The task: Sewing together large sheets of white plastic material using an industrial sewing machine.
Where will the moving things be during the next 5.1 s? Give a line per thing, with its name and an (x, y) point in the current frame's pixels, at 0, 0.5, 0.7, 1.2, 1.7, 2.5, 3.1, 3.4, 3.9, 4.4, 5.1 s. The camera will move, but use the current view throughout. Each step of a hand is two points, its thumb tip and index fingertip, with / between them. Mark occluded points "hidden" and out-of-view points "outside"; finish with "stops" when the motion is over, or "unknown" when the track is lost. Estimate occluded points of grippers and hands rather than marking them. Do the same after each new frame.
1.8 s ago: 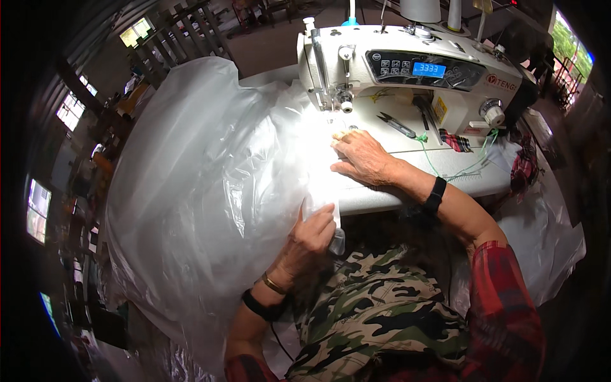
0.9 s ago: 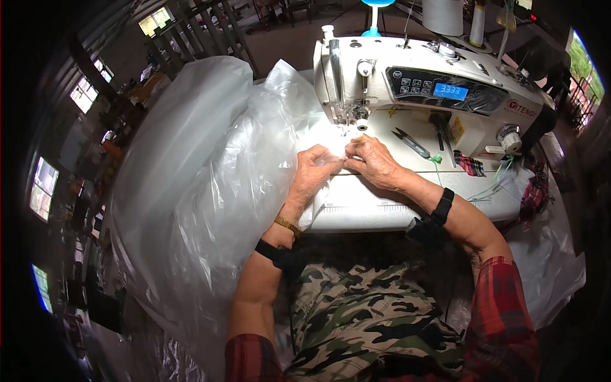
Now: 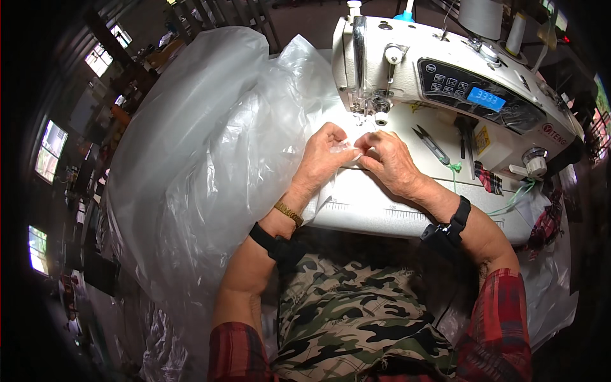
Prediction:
large white plastic sack with clear liner: (234, 162) (233, 162) (234, 162) (230, 163) (233, 161) (228, 157) (230, 149) (229, 154) (230, 152) (228, 153) (231, 173)
left hand: (355, 152)/(349, 147) (348, 162)/(346, 156) (350, 157)/(346, 154) (353, 150)/(346, 150) (351, 149)/(343, 144) (343, 157)/(343, 155) (343, 144)/(342, 144) (343, 140)/(341, 141) (341, 141)/(341, 139) (341, 138)/(343, 135) (198, 133)/(174, 100)
right hand: (360, 158)/(362, 148) (361, 158)/(362, 156) (363, 153)/(363, 151) (363, 153)/(371, 153) (364, 152)/(371, 150) (370, 158)/(372, 157) (375, 152)/(372, 147) (376, 152)/(372, 148) (377, 152)/(374, 146) (377, 150)/(374, 143) (372, 146)/(369, 138)

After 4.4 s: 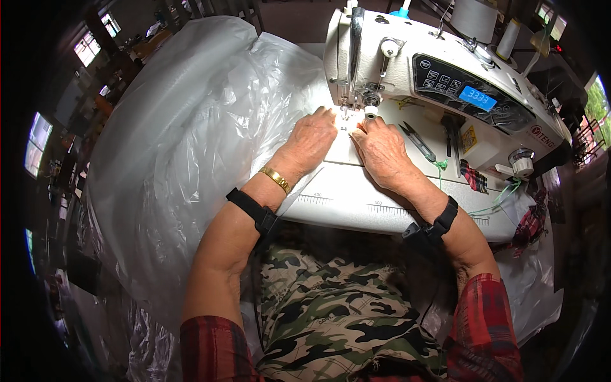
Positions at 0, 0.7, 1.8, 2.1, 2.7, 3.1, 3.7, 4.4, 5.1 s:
large white plastic sack with clear liner: (210, 145) (213, 166) (227, 203) (235, 203) (215, 230) (231, 220) (233, 204) (228, 227) (221, 231)
left hand: (326, 132)/(328, 130) (181, 124)/(157, 89) (263, 171)/(270, 151) (215, 162)/(211, 160) (243, 275)/(225, 267) (136, 269)/(136, 246) (105, 269)/(102, 257) (314, 265)/(308, 249) (321, 271)/(320, 267)
right hand: (362, 146)/(359, 139) (357, 142)/(354, 133) (291, 237)/(290, 239) (306, 279)/(303, 277) (322, 246)/(320, 241) (329, 160)/(324, 162) (268, 284)/(261, 286) (296, 309)/(303, 314) (317, 293)/(318, 289)

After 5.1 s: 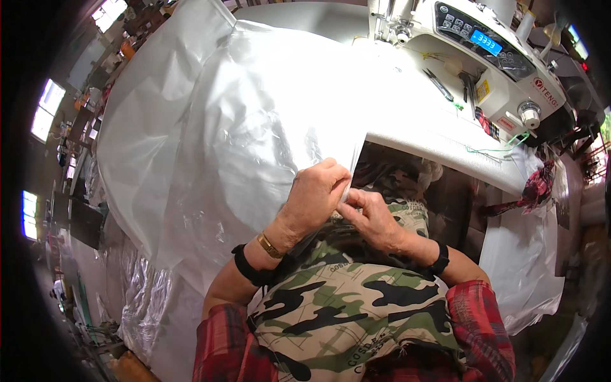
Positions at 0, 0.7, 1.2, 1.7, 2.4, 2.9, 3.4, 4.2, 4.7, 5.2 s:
large white plastic sack with clear liner: (253, 129) (244, 131) (249, 120) (271, 103) (280, 67) (279, 84) (268, 113) (271, 105) (272, 107) (287, 114)
left hand: (345, 179)/(345, 176) (331, 177)/(336, 168) (314, 192)/(322, 161) (345, 187)/(353, 180) (361, 88)/(354, 92) (319, 94)/(313, 74) (289, 93)/(283, 78) unknown
right hand: (338, 205)/(338, 204) (375, 97)/(364, 93) (368, 85)/(366, 78) (369, 88)/(378, 85) (372, 89)/(373, 85) (380, 83)/(378, 76) (335, 157)/(328, 155) (314, 147)/(303, 147) (314, 151)/(304, 154) (353, 208)/(339, 204)

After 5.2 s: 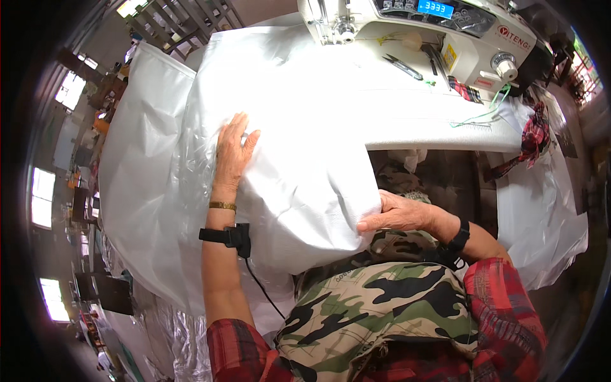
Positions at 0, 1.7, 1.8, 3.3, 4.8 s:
large white plastic sack with clear liner: (263, 153) (235, 200) (235, 201) (232, 194) (245, 127)
left hand: (257, 130)/(246, 116) (338, 224)/(336, 224) (339, 223)/(336, 224) (305, 248)/(307, 243) (326, 175)/(328, 175)
right hand: (351, 225)/(338, 223) (345, 256)/(346, 252) (344, 258)/(346, 253) (344, 117)/(329, 117) (334, 105)/(338, 92)

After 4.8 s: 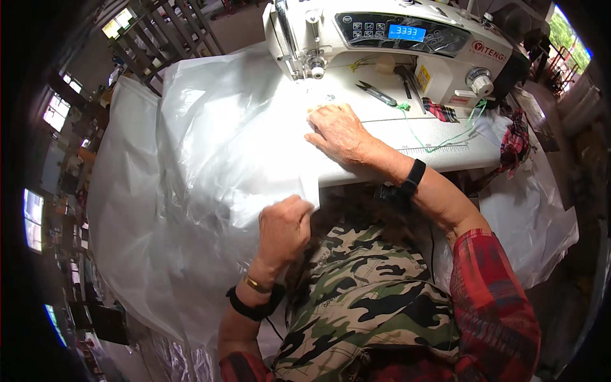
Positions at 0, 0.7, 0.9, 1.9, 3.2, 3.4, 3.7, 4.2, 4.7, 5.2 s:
large white plastic sack with clear liner: (224, 167) (210, 183) (220, 182) (228, 200) (228, 211) (236, 218) (231, 216) (230, 212) (219, 227) (224, 233)
left hand: (306, 210)/(308, 210) (294, 132)/(298, 122) (292, 189)/(266, 156) (174, 240)/(182, 242) (161, 255)/(161, 261) (190, 242)/(186, 221) (305, 243)/(292, 231) (313, 245)/(312, 245) (324, 252)/(321, 249) (320, 254)/(319, 260)
right hand: (310, 138)/(314, 124) (311, 126)/(306, 118) (321, 126)/(316, 115) (335, 241)/(319, 228) (297, 299)/(301, 307) (305, 297)/(310, 307) (298, 305)/(306, 306) (345, 211)/(351, 206) (336, 275)/(345, 270) (329, 287)/(330, 281)

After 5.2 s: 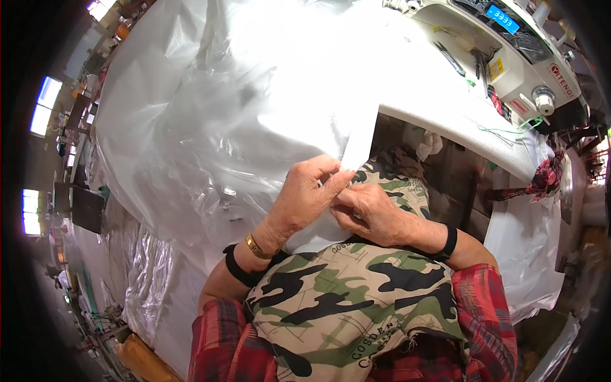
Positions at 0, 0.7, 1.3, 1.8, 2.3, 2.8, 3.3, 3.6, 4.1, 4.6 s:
large white plastic sack with clear liner: (248, 115) (254, 92) (250, 100) (272, 70) (261, 58) (268, 55) (261, 75) (237, 65) (250, 69) (252, 68)
left hand: (341, 175)/(336, 182) (319, 179)/(328, 152) (337, 184)/(342, 175) (347, 172)/(344, 176) (369, 94)/(363, 97) (397, 84)/(404, 54) (273, 173)/(275, 152) (160, 134)/(162, 125) (355, 170)/(358, 149) (354, 147)/(349, 149)
right hand: (334, 215)/(338, 209) (285, 172)/(278, 162) (291, 184)/(282, 173) (368, 73)/(379, 66) (373, 57)/(383, 56) (381, 56)/(381, 52) (370, 136)/(364, 132) (335, 147)/(326, 148) (334, 157)/(332, 169) (342, 173)/(344, 188)

